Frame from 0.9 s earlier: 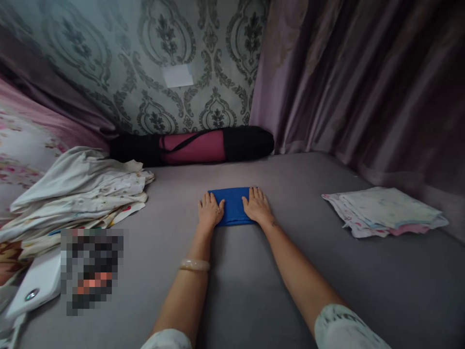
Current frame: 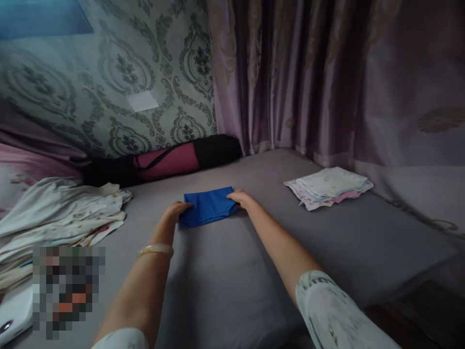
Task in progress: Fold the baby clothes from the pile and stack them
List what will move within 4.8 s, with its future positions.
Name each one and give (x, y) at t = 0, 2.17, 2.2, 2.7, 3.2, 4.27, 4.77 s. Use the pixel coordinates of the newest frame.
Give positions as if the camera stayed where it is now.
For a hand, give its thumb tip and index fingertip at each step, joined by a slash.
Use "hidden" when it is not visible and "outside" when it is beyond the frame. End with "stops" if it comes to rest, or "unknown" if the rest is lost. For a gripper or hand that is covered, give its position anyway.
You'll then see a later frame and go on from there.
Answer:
folded blue garment: (209, 207) (331, 179) (331, 179) (325, 180) (311, 181) stops
white long-sleeved baby shirt: (36, 205) (36, 205) (36, 205) (36, 205) (36, 205) (29, 207) (61, 195)
left hand: (195, 206)/(190, 205) (319, 183)/(310, 177) (321, 184)/(311, 178) (308, 200)/(304, 193) (234, 210)/(235, 206) (12, 239)/(6, 237) unknown
right hand: (226, 198)/(226, 198) (354, 171)/(348, 164) (354, 172)/(348, 165) (343, 172)/(340, 171) (318, 171)/(317, 168) (209, 209)/(212, 211) (208, 209)/(211, 211)

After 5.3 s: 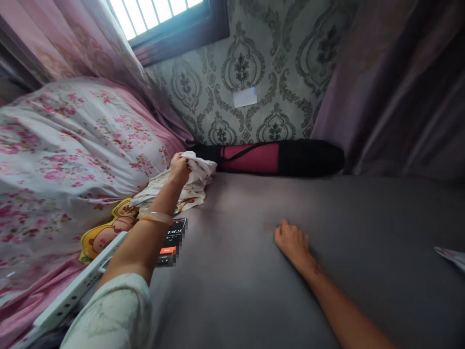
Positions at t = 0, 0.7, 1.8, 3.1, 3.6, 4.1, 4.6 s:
white long-sleeved baby shirt: (198, 167) (281, 207) (304, 269) (322, 326) (312, 275) (294, 203) (301, 179)
left hand: (190, 157)/(189, 153) (267, 179)/(264, 176) (275, 208)/(273, 213) (257, 245)/(257, 231) (242, 168)/(238, 166) (250, 142)/(240, 143) (256, 139)/(250, 140)
right hand: (281, 229)/(281, 231) (310, 197)/(303, 191) (308, 224)/(302, 224) (386, 270)/(361, 247) (387, 185)/(375, 182) (362, 126)/(361, 132) (365, 119)/(362, 127)

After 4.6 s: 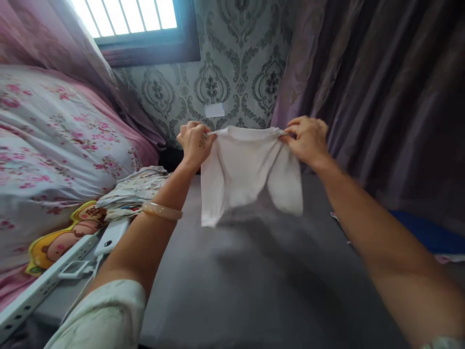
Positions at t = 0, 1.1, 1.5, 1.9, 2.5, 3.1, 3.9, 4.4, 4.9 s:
white long-sleeved baby shirt: (246, 167) (252, 174) (257, 192) (245, 248) (239, 241) (239, 226) stops
left hand: (221, 144)/(217, 144) (212, 143)/(216, 140) (193, 134)/(194, 124) (215, 179)/(212, 180) (217, 196)/(215, 198) (220, 188)/(218, 190) (234, 200)/(229, 194) stops
right hand: (279, 135)/(280, 139) (281, 132)/(283, 139) (308, 142)/(303, 141) (271, 182)/(269, 185) (256, 198)/(257, 199) (254, 190)/(255, 191) (239, 204)/(243, 196) (260, 195)/(259, 190) (291, 223)/(289, 218)

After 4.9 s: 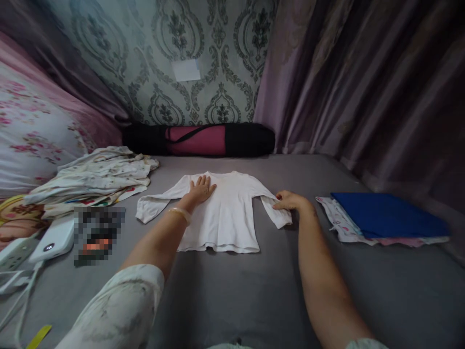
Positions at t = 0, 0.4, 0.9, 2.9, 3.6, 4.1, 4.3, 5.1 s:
white long-sleeved baby shirt: (222, 210) (222, 211) (217, 209) (222, 209) (222, 209) (222, 209) (222, 209) (208, 211)
left hand: (215, 185)/(209, 178) (233, 185)/(234, 178) (251, 186)/(253, 181) unknown
right hand: (275, 208)/(274, 202) (292, 196)/(283, 190) (295, 198)/(294, 195) (304, 171)/(302, 166) (250, 188)/(256, 182) (276, 188)/(282, 186) (282, 188)/(288, 187) (241, 178)/(247, 174)

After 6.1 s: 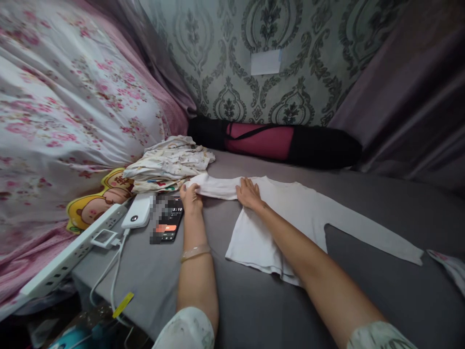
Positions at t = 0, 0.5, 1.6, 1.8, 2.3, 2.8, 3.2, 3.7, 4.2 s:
left hand: (198, 184)/(189, 177) (191, 182)/(191, 179) (187, 180)/(187, 181) (189, 179)/(189, 179) unknown
right hand: (238, 187)/(241, 179) (231, 187)/(243, 179) (214, 188)/(230, 181) (211, 187)/(227, 180) unknown

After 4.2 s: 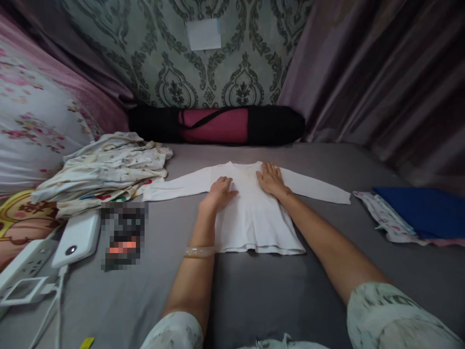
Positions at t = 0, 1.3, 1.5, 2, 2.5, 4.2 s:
left hand: (236, 192)/(236, 183) (215, 209)/(209, 210) (215, 210)/(209, 209) (216, 227)/(208, 234) (207, 229)/(201, 234) unknown
right hand: (257, 172)/(263, 164) (287, 199)/(286, 196) (289, 199)/(287, 196) (290, 228)/(292, 230) (297, 228)/(296, 227) (285, 193)/(287, 193)

